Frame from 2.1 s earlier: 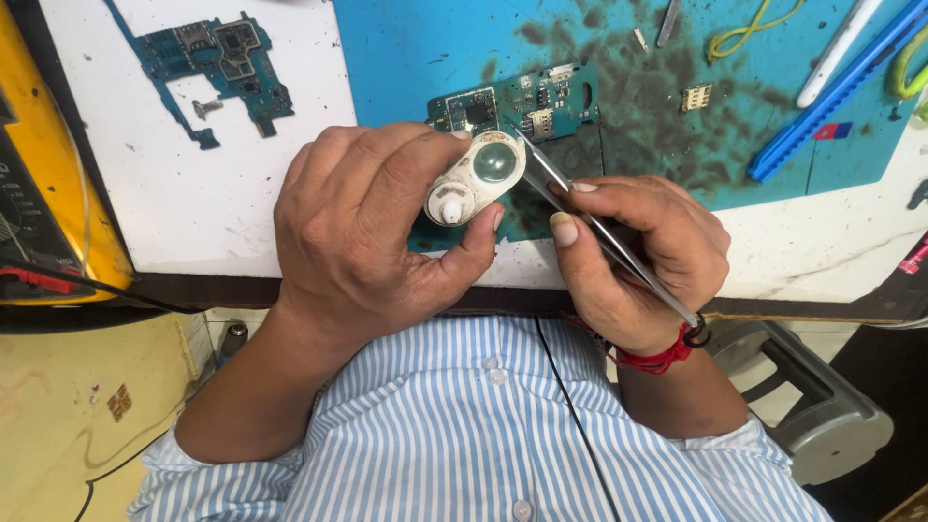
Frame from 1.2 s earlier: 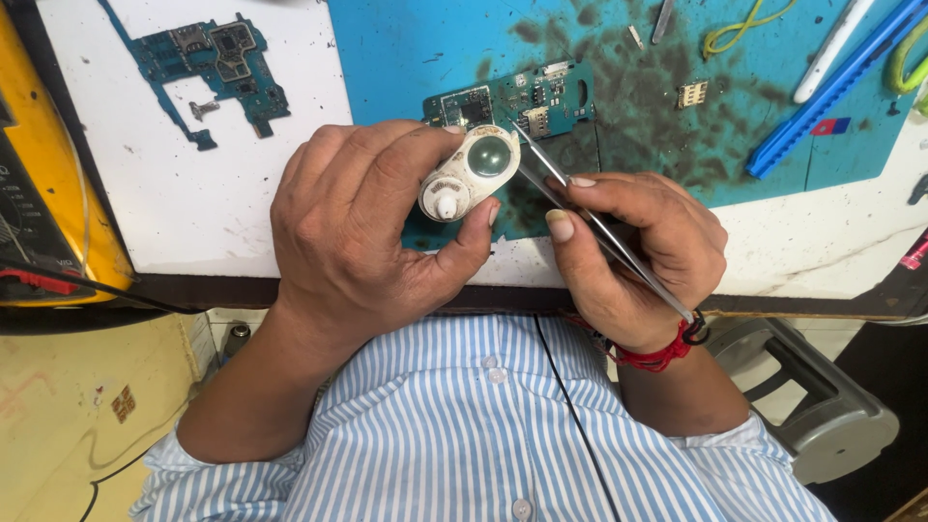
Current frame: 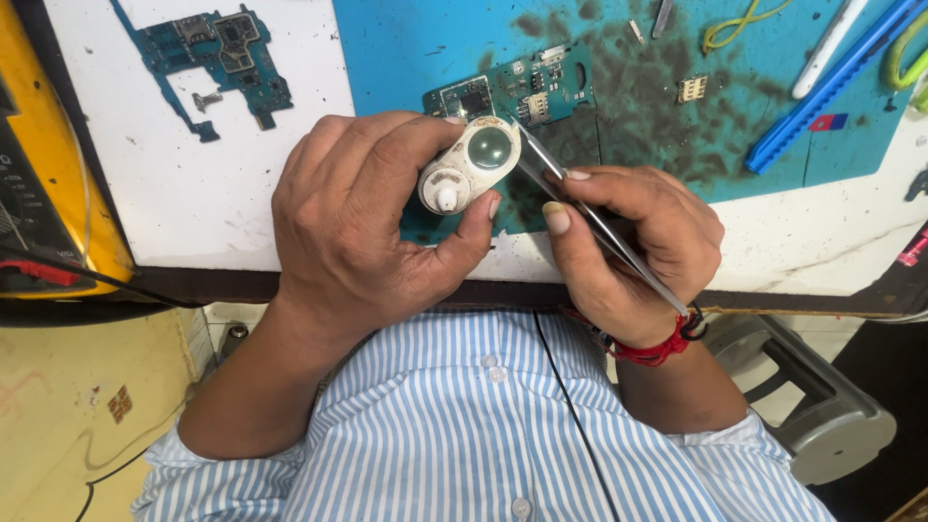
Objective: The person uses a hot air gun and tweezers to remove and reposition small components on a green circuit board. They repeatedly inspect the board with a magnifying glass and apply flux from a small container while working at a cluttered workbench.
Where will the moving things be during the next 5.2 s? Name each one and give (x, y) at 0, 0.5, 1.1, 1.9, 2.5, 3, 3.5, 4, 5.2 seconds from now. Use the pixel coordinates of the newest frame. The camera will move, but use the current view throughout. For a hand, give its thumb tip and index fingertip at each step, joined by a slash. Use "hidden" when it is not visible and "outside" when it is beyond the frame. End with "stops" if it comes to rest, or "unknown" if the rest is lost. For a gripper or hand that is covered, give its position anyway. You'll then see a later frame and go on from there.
white magnifying loupe: (470, 165) (463, 173) (400, 103) outside (348, 17) (348, 17) (348, 17) hidden hidden
metal tweezers: (599, 223) (595, 227) (608, 208) (614, 192) (638, 203) (415, 405) (334, 444) (675, 139) (630, 197)
small green circuit board: (509, 94) (509, 94) (509, 94) (509, 94) (509, 94) (509, 94) (509, 94) (530, 115) (459, 110)
black and yellow hot air gun: hidden hidden hidden hidden outside (195, 267) (397, 430) hidden hidden
left hand: (492, 190)/(448, 135) (489, 195)/(448, 140) (436, 146)/(380, 80) (453, 152)/(411, 75) outside (237, 396)/(144, 357) outside/(308, 425) unknown
right hand: (556, 203)/(577, 177) (549, 209)/(570, 177) (569, 191)/(592, 167) (576, 170)/(595, 140) (616, 185)/(614, 134) (417, 389)/(411, 433) (363, 465)/(358, 514) (583, 155)/(665, 93) (590, 176)/(614, 137)

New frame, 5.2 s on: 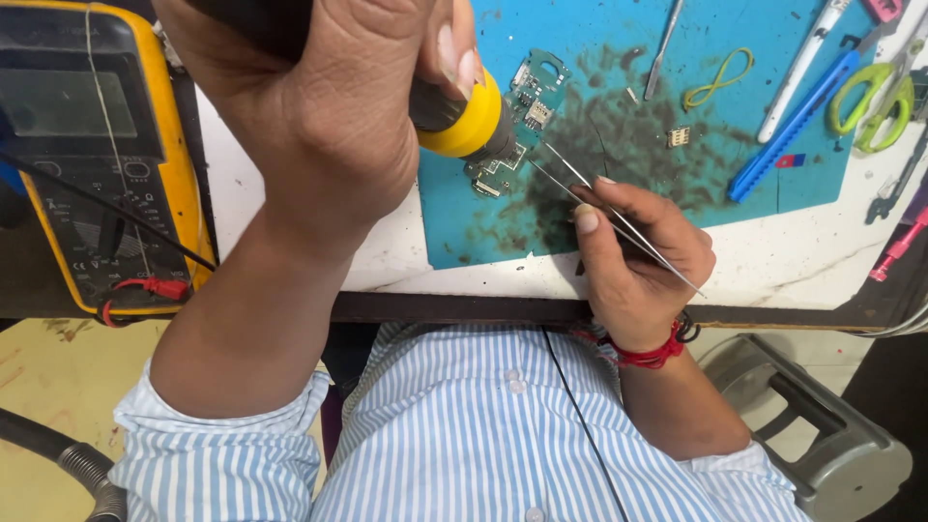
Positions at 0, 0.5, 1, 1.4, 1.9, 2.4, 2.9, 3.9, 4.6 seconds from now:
left hand: outside/(405, 33) outside/(414, 20) outside/(403, 14) outside/(396, 8) outside/(412, 28) outside/(402, 25) outside/(423, 37) outside/(424, 48) outside/(423, 48)

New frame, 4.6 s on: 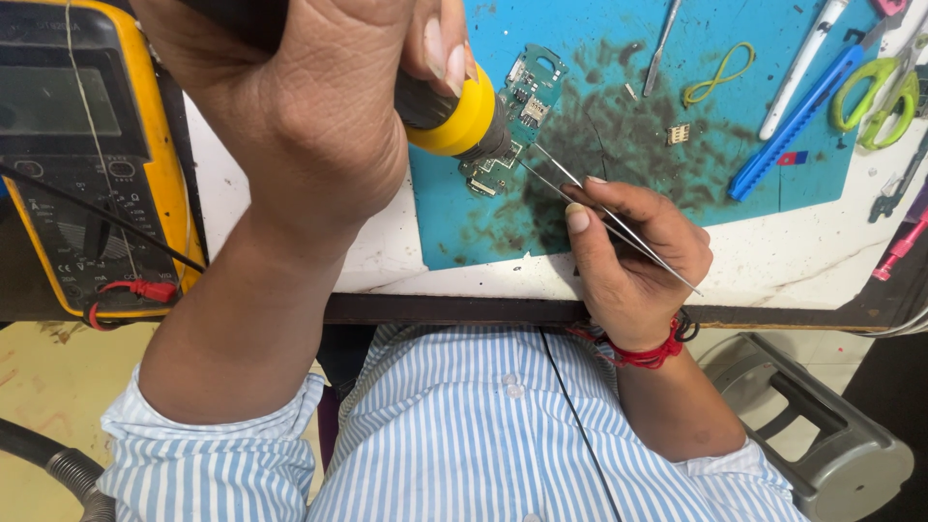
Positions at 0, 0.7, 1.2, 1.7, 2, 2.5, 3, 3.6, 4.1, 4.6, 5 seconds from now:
metal tweezers: (612, 222) (613, 221) (614, 220) (613, 219) (614, 219) (614, 218) (636, 203) (639, 231) (632, 246) (634, 243) (636, 236)
black and yellow hot air gun: (362, 68) (363, 70) (364, 71) (363, 71) (364, 70) (362, 70) (359, 82) (55, 196) outside outside outside
left hand: outside/(417, 46) outside/(417, 45) outside/(410, 46) outside/(389, 37) outside/(376, 39) outside/(370, 47) (211, 87)/(340, 110) outside outside/(16, 302) (320, 320)/(317, 313) (511, 227)/(474, 165)
right hand: (581, 209)/(596, 184) (582, 207)/(596, 182) (582, 206)/(597, 181) (582, 205)/(596, 180) (582, 205)/(596, 180) (584, 205)/(599, 179) (608, 193)/(624, 166) (609, 217)/(622, 191) (602, 240)/(612, 210) (602, 232)/(613, 205) (606, 227)/(617, 195)

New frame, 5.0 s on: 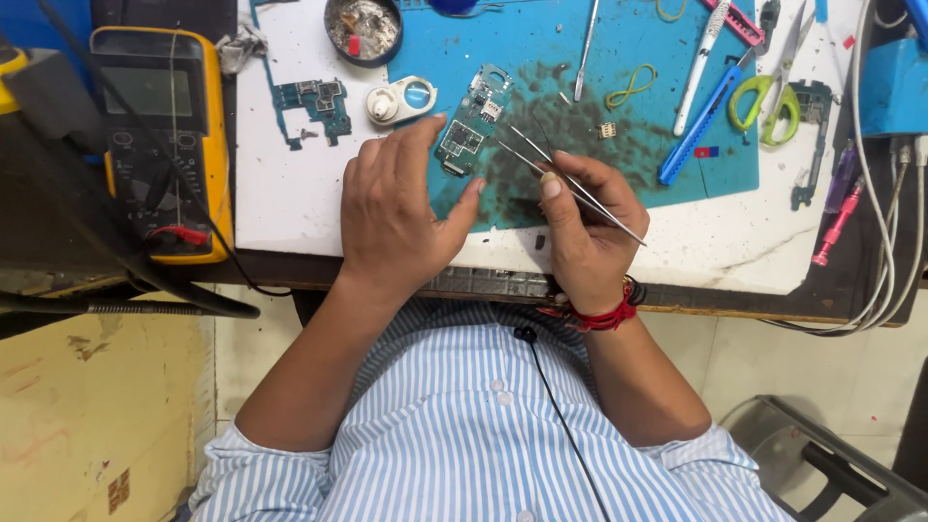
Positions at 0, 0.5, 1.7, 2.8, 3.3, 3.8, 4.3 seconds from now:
small green circuit board: (473, 120) (486, 125) stops
left hand: (474, 183)/(439, 121) (461, 167)/(446, 110) (458, 186)/(449, 167) stops
right hand: (550, 182)/(558, 157) (551, 179)/(563, 154) (561, 181)/(574, 165) (532, 178)/(546, 163) stops

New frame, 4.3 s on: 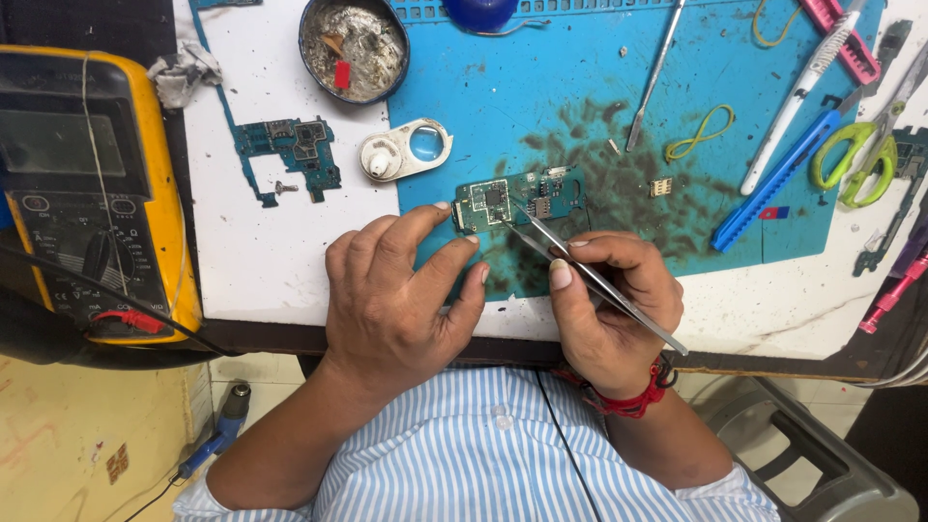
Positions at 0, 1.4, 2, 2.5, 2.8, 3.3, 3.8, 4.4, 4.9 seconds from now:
metal tweezers: (599, 283) (601, 281) (611, 279) (588, 237) (582, 261) (583, 302) (566, 314) (605, 279) (598, 273)
small green circuit board: (518, 199) (518, 199) (518, 199) (513, 214) (513, 228) (512, 249) (503, 261) (504, 227) (504, 227)
right hand: (561, 264)/(582, 250) (565, 260)/(584, 248) (581, 263)/(596, 241) (564, 264)/(569, 219) (548, 277)/(561, 240) (524, 296)/(558, 266) (542, 307)/(544, 291) (567, 256)/(578, 227) (554, 247)/(564, 224)

